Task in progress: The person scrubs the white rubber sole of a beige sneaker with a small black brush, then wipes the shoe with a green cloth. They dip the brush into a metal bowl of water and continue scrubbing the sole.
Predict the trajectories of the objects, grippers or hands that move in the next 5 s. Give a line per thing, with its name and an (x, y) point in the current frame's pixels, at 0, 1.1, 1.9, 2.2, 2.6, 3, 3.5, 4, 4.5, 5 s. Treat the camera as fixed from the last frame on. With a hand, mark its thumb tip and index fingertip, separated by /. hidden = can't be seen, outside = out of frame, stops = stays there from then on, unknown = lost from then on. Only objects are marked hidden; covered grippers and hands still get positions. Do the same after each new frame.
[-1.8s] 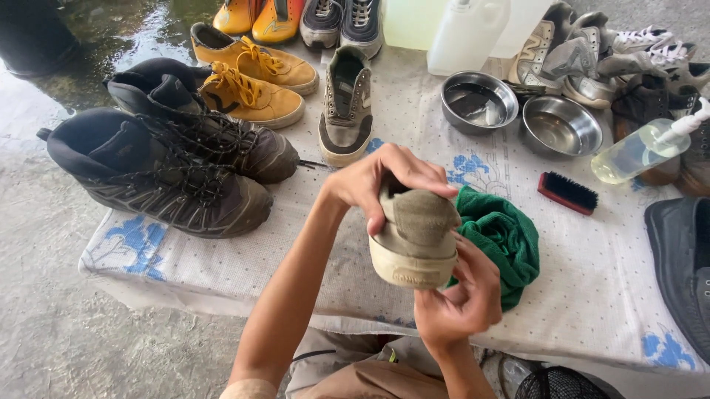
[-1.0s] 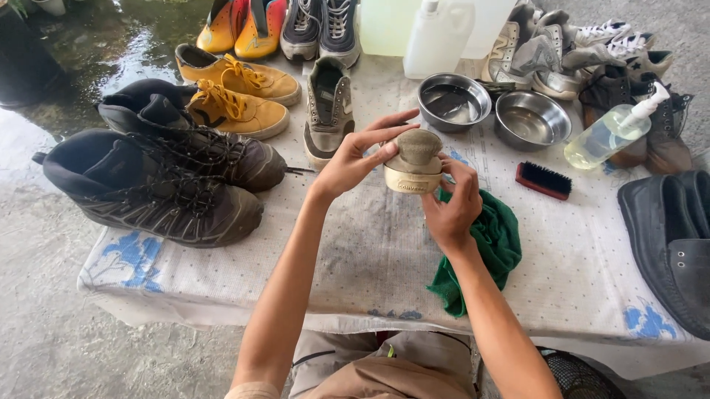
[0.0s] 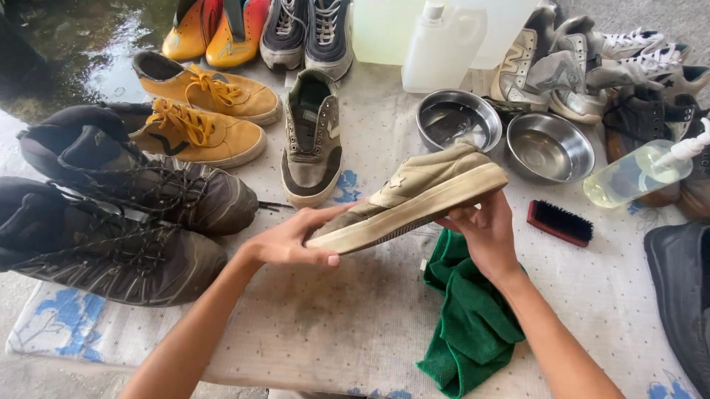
beige sneaker with white rubber sole: (410, 199) (373, 220) (349, 215) (349, 223) (364, 222) (370, 239) (350, 268) (357, 276) (363, 274) (368, 266)
small black brush: (449, 124) (449, 124) (449, 124) (449, 124) (449, 124) (449, 124) (449, 124) (447, 129) (463, 101) (465, 99)
left hand: (341, 259)/(370, 202) (367, 225)/(297, 127) (341, 225)/(271, 132) (332, 246)/(278, 135) (349, 232)/(278, 137) (360, 231)/(302, 140) (356, 245)/(341, 162) (374, 259)/(366, 177) (379, 256)/(376, 180) (386, 251)/(379, 186)
right hand: (450, 207)/(470, 183) (389, 307)/(382, 274) (385, 294)/(383, 281) (380, 324)/(380, 287) (381, 331)/(386, 292) (384, 354)/(396, 316) (452, 205)/(461, 215) (461, 139)/(440, 120) (458, 116)/(465, 86) (454, 115)/(470, 88)

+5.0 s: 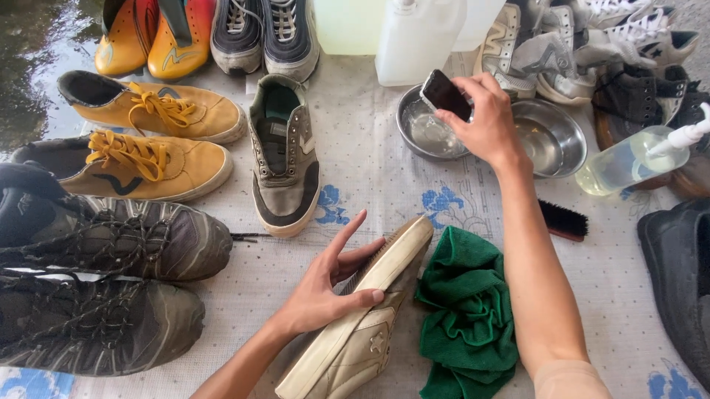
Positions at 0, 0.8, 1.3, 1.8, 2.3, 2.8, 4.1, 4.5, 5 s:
beige sneaker with white rubber sole: (362, 310) (377, 308) (378, 296) (383, 262) (383, 267) (384, 271) stops
small black brush: (448, 96) (453, 105) (459, 99) (463, 89) (484, 67) (466, 91) (459, 103) (452, 103) (462, 78)
left hand: (379, 296)/(364, 212) (351, 335)/(348, 292) (373, 328)/(357, 265) (367, 306)/(378, 231) (353, 310)/(378, 263) (350, 317)/(378, 267) (354, 318)/(380, 277) (372, 323)/(390, 287) (371, 318)/(387, 281)
right hand: (437, 115)/(452, 83) (447, 121)/(453, 86) (450, 115)/(458, 72) (457, 108)/(464, 64) (476, 83)/(482, 45) (462, 106)/(461, 67) (463, 117)/(457, 81) (455, 118)/(452, 79) (464, 89)/(467, 51)

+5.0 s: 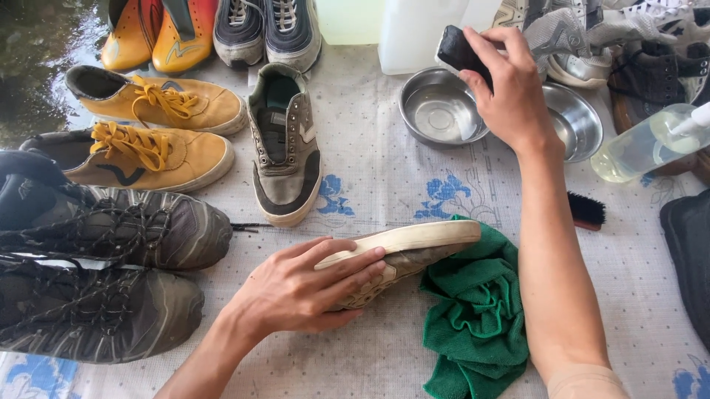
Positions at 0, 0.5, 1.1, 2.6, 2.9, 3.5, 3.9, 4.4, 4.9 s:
small black brush: (463, 57) (454, 72) (449, 85) (496, 24) (475, 65) (558, 104) (543, 118) (549, 117) (559, 107)
right hand: (465, 69)/(467, 27) (455, 89)/(456, 48) (450, 100)/(448, 71) (496, 40)/(501, 1) (475, 80)/(477, 39) (555, 118)/(558, 82) (542, 132)/(542, 103) (547, 131)/(548, 101) (556, 122)/(561, 91)

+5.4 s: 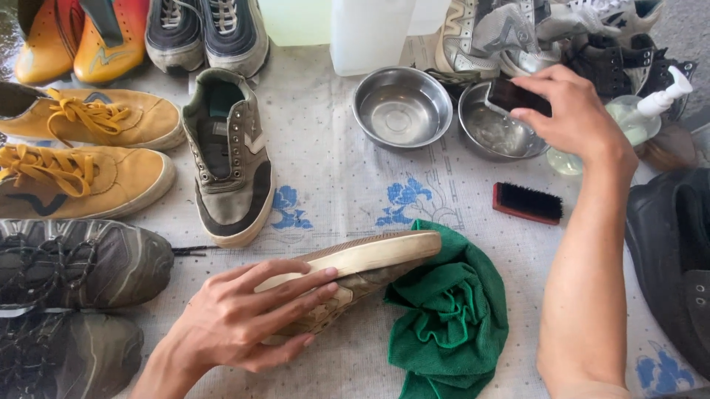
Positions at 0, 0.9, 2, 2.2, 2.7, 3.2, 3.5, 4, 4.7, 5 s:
small black brush: (516, 100) (521, 103) (514, 94) (530, 79) (550, 51) (528, 69) (545, 54) (522, 80) (525, 75) (548, 64)
left hand: (310, 333)/(331, 288) (311, 329)/(332, 289) (309, 298)/(320, 269) stops
right hand: (516, 112)/(515, 78) (523, 120)/(519, 84) (516, 106)/(512, 72) (534, 95)/(535, 57) (554, 68)/(564, 23) (533, 84)/(539, 44) (549, 71)/(559, 24) (526, 98)/(528, 59) (527, 94)/(534, 57) (545, 87)/(552, 47)

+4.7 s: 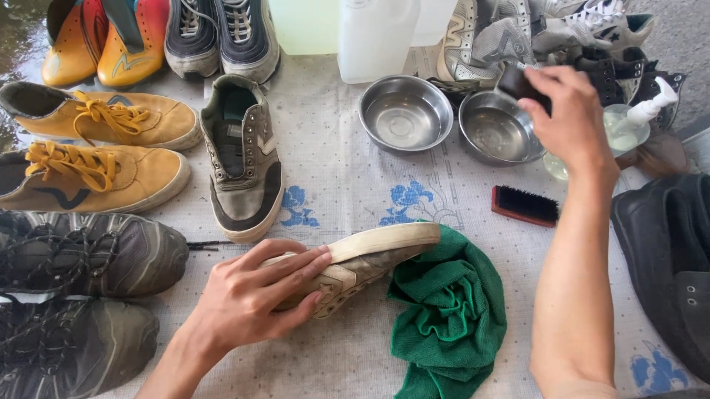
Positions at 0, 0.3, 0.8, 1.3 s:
small black brush: (521, 85) (542, 75) (612, 28) hidden
right hand: (524, 102)/(530, 69) (540, 97)/(546, 60) (572, 73)/(586, 35) unknown

